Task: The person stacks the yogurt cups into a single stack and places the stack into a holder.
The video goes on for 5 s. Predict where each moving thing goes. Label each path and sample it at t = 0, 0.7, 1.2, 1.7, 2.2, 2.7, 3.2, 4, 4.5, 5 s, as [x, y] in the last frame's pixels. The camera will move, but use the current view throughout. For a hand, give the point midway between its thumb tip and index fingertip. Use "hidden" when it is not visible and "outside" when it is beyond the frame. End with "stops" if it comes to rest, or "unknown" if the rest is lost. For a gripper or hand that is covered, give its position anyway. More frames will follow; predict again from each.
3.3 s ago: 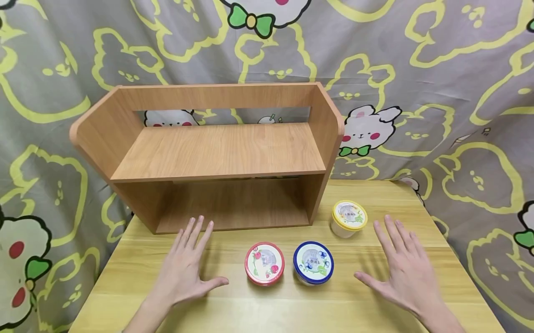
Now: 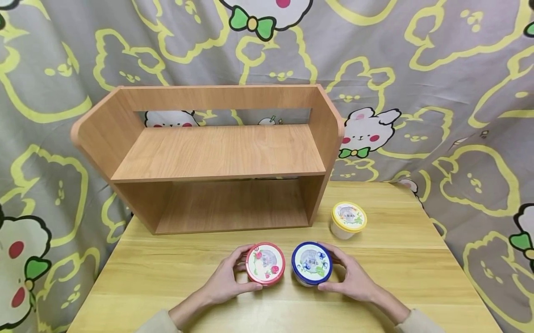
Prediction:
yogurt cup with red lid: [265, 265] [266, 264] [265, 265] [263, 267] [263, 274] [263, 277] [263, 279] stops
yogurt cup with blue lid: [311, 265] [314, 253] [307, 242] [287, 246] [277, 248] [271, 251] [268, 252] stops
right hand: [320, 266] [323, 255] [315, 244] [295, 248] [284, 250] [278, 252] [274, 253] [277, 251] [304, 249] [332, 241]

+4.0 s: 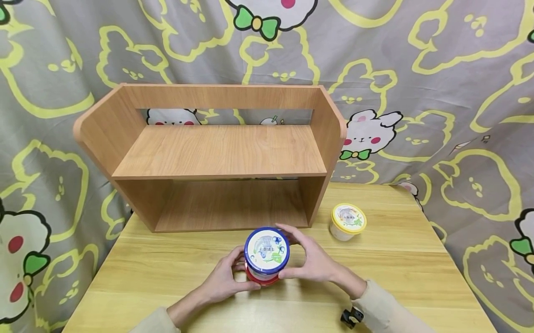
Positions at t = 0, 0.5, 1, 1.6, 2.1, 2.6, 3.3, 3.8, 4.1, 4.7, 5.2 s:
right hand: [277, 251] [304, 249] [332, 241] [364, 222] [366, 217] [360, 219] [356, 221] [355, 221] [357, 222] [359, 224] [347, 223]

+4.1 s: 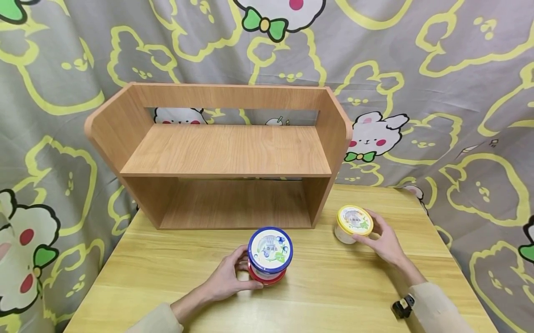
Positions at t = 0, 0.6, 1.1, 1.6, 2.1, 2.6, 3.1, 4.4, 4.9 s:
yogurt cup with yellow lid: [353, 224] [355, 224] [342, 224] [326, 223] [300, 224] [282, 230] [275, 234] stops
right hand: [361, 224] [363, 226] [351, 225] [335, 225] [307, 224] [289, 227] [282, 233] [279, 230] [286, 224]

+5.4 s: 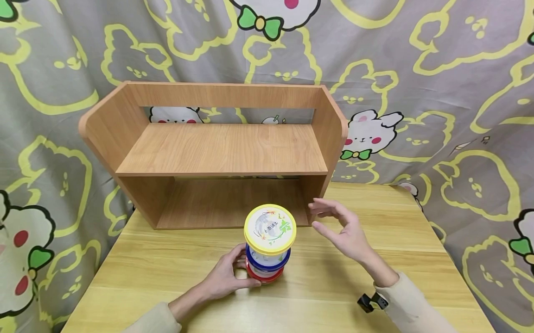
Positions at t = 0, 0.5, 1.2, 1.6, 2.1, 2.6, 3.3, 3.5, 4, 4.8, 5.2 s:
yogurt cup with red lid: [265, 277] [265, 277] [265, 277] [265, 277] [265, 277] [265, 277] [265, 276] [264, 275] [257, 266] [246, 251] [235, 236]
yogurt cup with blue lid: [267, 264] [267, 264] [267, 264] [267, 264] [267, 264] [267, 264] [269, 261] [266, 258] [259, 248] [243, 228] [236, 211]
yogurt cup with yellow lid: [270, 232] [270, 232] [270, 232] [270, 232] [270, 232] [270, 232] [270, 232] [266, 229] [260, 219] [240, 189] [228, 171]
left hand: [258, 266] [258, 266] [258, 265] [258, 265] [258, 265] [258, 265] [261, 264] [259, 263] [252, 254] [239, 239] [229, 228]
right hand: [315, 214] [331, 206] [329, 199] [325, 200] [321, 201] stops

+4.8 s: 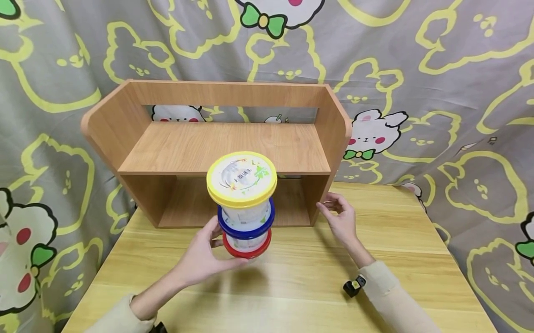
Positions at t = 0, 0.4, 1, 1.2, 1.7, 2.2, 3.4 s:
yogurt cup with red lid: [248, 252] [237, 237] [222, 208] [219, 197] [221, 170] [223, 151] [225, 144]
yogurt cup with blue lid: [246, 232] [236, 215] [219, 179] [215, 166] [217, 136] [218, 114] [221, 109]
yogurt cup with yellow lid: [242, 189] [230, 171] [207, 119] [203, 100] [208, 69] [206, 54] [214, 57]
left hand: [241, 239] [231, 228] [215, 193] [213, 185] [214, 156] [214, 134] [216, 127]

